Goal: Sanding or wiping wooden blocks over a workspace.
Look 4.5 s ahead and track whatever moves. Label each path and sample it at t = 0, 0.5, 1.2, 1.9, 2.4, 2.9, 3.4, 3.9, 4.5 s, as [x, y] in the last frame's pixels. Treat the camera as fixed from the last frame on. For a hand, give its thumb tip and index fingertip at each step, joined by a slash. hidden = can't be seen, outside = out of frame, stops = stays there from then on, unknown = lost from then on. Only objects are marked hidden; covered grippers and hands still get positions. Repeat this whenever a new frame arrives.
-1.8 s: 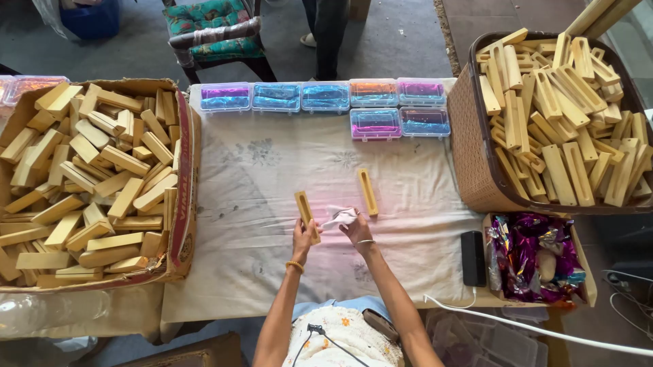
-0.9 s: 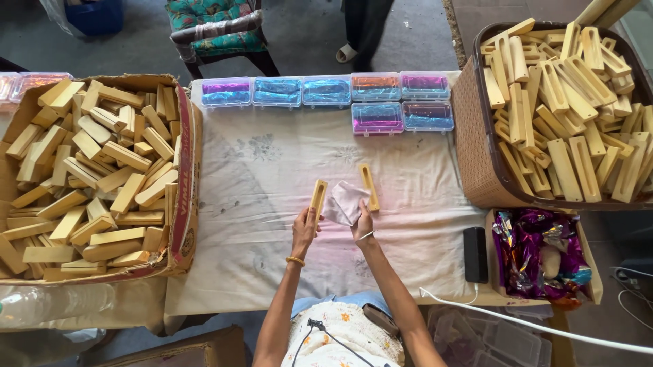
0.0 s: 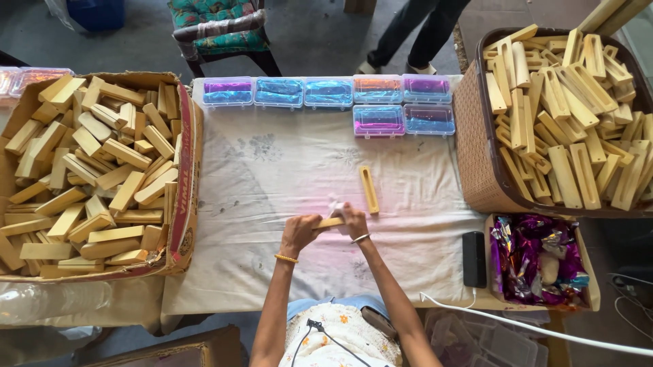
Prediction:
left hand: [329, 228]/[318, 224] [313, 219]/[316, 214] [323, 218]/[321, 215] [323, 217]/[319, 193] [321, 222]/[311, 194] [322, 215]/[318, 190] [324, 217]/[316, 189] [319, 220]/[308, 190] [316, 222]/[317, 213]
right hand: [337, 210]/[335, 216] [332, 210]/[334, 212] [321, 220]/[323, 212] [322, 212]/[329, 221] [318, 229]/[320, 212] [317, 218]/[320, 216] [317, 213]/[326, 217] [328, 209]/[331, 223] [336, 208]/[341, 207]

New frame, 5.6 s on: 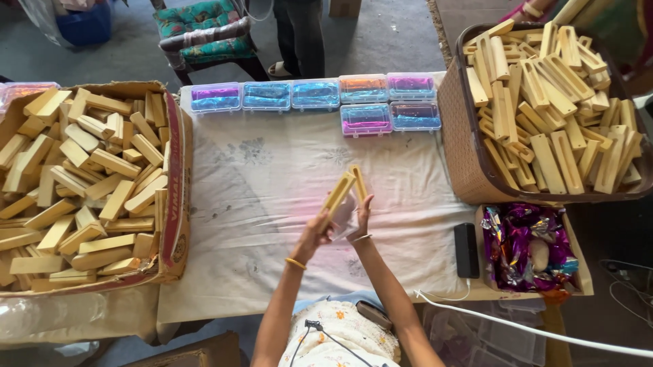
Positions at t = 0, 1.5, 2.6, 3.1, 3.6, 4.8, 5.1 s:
slotted wooden block: [338, 196] [322, 211] [317, 216] [338, 217] [330, 214] [328, 216] [332, 225]
small white cloth: [344, 215] [329, 209] [345, 230] [353, 201] [353, 215] [338, 218] [352, 246]
left hand: [325, 212]/[334, 222] [329, 211]/[319, 206] [300, 203]/[296, 204] [322, 217]/[327, 230] [317, 211]/[311, 215] [318, 209]/[317, 197] [324, 214]/[328, 205]
right hand: [373, 193]/[342, 187] [318, 213]/[327, 207] [327, 213]/[322, 218] [349, 211]/[353, 195] [348, 209]/[353, 197] [326, 226]/[333, 212] [331, 247]/[326, 242]

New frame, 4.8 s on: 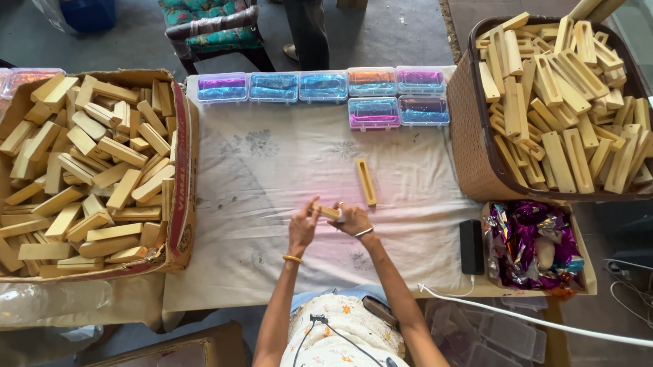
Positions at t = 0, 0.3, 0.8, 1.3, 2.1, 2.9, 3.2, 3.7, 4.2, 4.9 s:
slotted wooden block: [330, 213] [334, 222] [326, 215] [282, 196] [267, 201] stops
slotted wooden block: [365, 181] [365, 181] [365, 181] [365, 181] [329, 213] [337, 214] [341, 214] stops
small white cloth: [340, 215] [354, 244] [357, 225] [359, 209] [341, 226] [356, 204] [326, 220] [359, 204] [361, 204] [331, 223]
left hand: [320, 206]/[318, 194] [325, 212]/[330, 203] [331, 209]/[318, 215] [273, 199]/[271, 204] [323, 232]/[310, 214] [327, 223]/[324, 212] [326, 224]/[324, 213] [333, 227]/[329, 213] stops
right hand: [327, 223]/[335, 209] [332, 245]/[328, 239] [316, 228]/[321, 215] [342, 210]/[351, 206] [339, 213]/[348, 206] [351, 212]/[351, 208] [323, 226]/[324, 221] [355, 216]/[355, 205] [355, 211]/[357, 208] [329, 226]/[332, 220]

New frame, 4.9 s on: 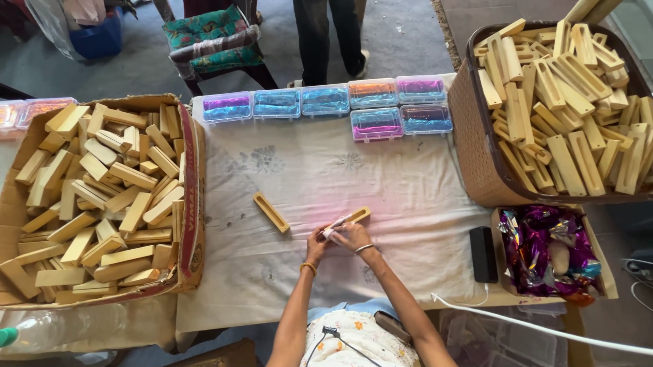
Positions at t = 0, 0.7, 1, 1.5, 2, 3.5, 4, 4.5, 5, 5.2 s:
slotted wooden block: [346, 222] [346, 222] [348, 221] [347, 220] [345, 218] [334, 210] [337, 212] [336, 215] [332, 213] [330, 211]
small white cloth: [334, 230] [346, 222] [350, 220] [332, 230] [334, 227] [333, 202] [336, 202] [344, 217] [341, 219] [328, 208]
left hand: [335, 235]/[332, 222] [336, 236]/[333, 222] [336, 236]/[333, 222] [334, 238]/[332, 221] [326, 223]/[325, 216] [336, 212]/[332, 203] [338, 213]/[335, 207] [330, 210]/[326, 205] [324, 208]/[319, 205] [327, 212]/[324, 208]
right hand: [331, 234]/[335, 228] [338, 231]/[346, 221] [343, 231]/[350, 222] [329, 235]/[334, 227] [333, 229]/[335, 222] [339, 213]/[339, 202] [336, 212]/[339, 203] [338, 218]/[341, 214] [338, 217]/[341, 215] [328, 214]/[331, 201]

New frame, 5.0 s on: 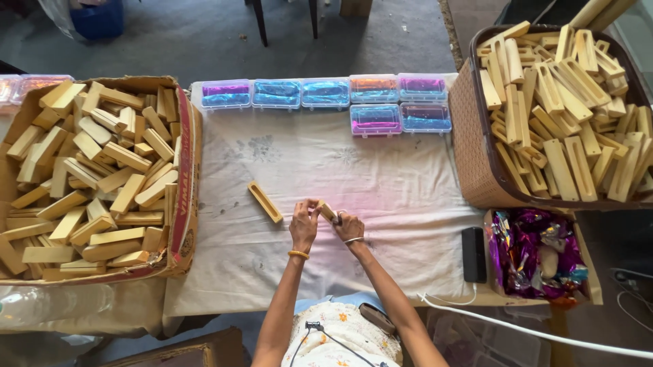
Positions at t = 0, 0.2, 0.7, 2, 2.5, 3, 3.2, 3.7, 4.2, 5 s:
slotted wooden block: [329, 212] [327, 210] [326, 211] [322, 208] [318, 212] [342, 226] [332, 216] [334, 216] [352, 224] [346, 223]
small white cloth: [338, 218] [325, 206] [326, 204] [332, 214] [333, 221] [334, 226] [346, 227] [350, 225] [340, 219] [334, 219]
left hand: [322, 206]/[317, 203] [324, 210]/[321, 207] [324, 209]/[322, 205] [306, 196]/[306, 195] [301, 198]/[301, 197] [328, 209]/[327, 200] [319, 202]/[316, 197] [318, 208]/[319, 194] [334, 213]/[329, 212] [326, 208]/[325, 212]
right hand: [334, 216]/[338, 214] [325, 212]/[329, 200] [327, 212]/[330, 201] [331, 218]/[333, 210] [331, 222]/[331, 224] [335, 216]/[329, 220] [333, 233]/[338, 235] [336, 236]/[342, 232] [332, 219]/[339, 213] [328, 217]/[334, 214]

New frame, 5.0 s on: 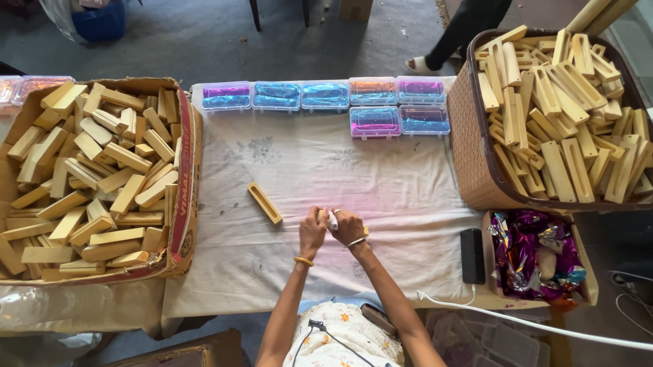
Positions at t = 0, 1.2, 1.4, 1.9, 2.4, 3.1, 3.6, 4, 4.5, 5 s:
slotted wooden block: [345, 223] [334, 216] [336, 227] [336, 214] [329, 208] [325, 218] [326, 216] [327, 217] [331, 221] [336, 217]
small white cloth: [333, 219] [358, 215] [352, 224] [357, 217] [359, 212] [337, 221] [330, 221] [330, 223] [339, 229] [338, 216]
left hand: [325, 208]/[324, 212] [315, 207]/[317, 215] [326, 223]/[323, 235] [334, 218]/[327, 200] [324, 212]/[314, 212] [320, 223]/[320, 214] [327, 220]/[322, 202] [326, 218]/[324, 204] [325, 216]/[322, 204] [335, 219]/[330, 202]
right hand: [326, 217]/[333, 214] [358, 201]/[354, 202] [344, 215]/[348, 211] [354, 200]/[348, 213] [355, 202]/[359, 204] [348, 216]/[341, 209] [324, 223]/[328, 213] [328, 223]/[331, 214] [338, 230]/[339, 221] [341, 216]/[342, 211]

